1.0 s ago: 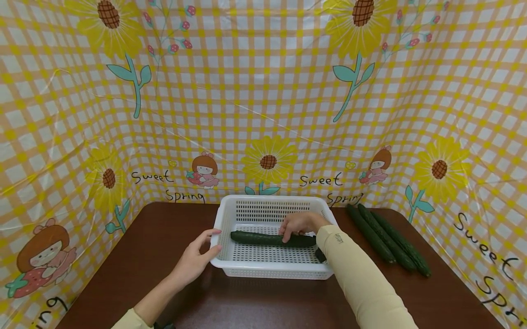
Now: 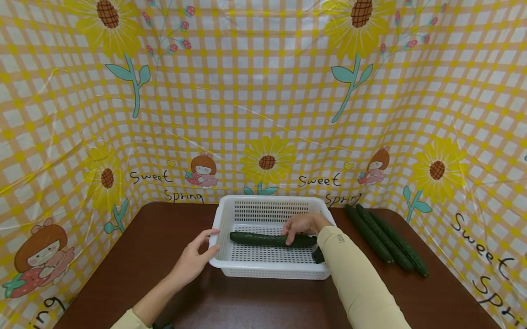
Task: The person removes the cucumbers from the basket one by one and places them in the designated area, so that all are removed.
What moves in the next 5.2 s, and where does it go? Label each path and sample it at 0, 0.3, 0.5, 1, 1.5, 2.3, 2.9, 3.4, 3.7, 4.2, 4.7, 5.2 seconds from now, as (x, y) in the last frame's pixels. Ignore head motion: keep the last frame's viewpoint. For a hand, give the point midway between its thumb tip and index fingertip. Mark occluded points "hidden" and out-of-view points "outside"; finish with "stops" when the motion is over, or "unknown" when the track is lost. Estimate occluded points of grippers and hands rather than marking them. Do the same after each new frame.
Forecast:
long dark green cucumber: (273, 240) (273, 240) (274, 239) (275, 237) (277, 230) (285, 210) (300, 203) (313, 198) (324, 199) (341, 200) (356, 208) (365, 218)
right hand: (298, 238) (299, 238) (298, 237) (300, 233) (302, 228) (310, 212) (328, 205) (344, 202) (352, 203) (364, 206) (373, 212) (377, 221)

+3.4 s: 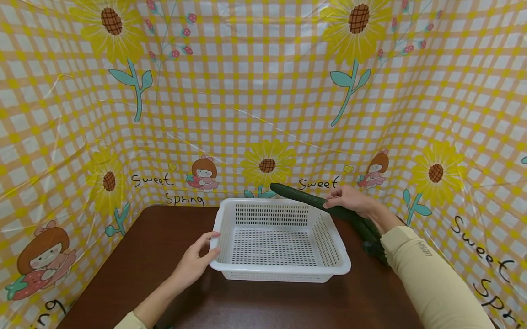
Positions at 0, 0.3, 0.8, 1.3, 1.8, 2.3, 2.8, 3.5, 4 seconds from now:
long dark green cucumber: (313, 200) (324, 201) (340, 202) (355, 211) (364, 220) (364, 230) (358, 233) stops
right hand: (344, 204) (352, 206) (363, 208) (373, 214) (377, 223) (376, 232) (372, 239) stops

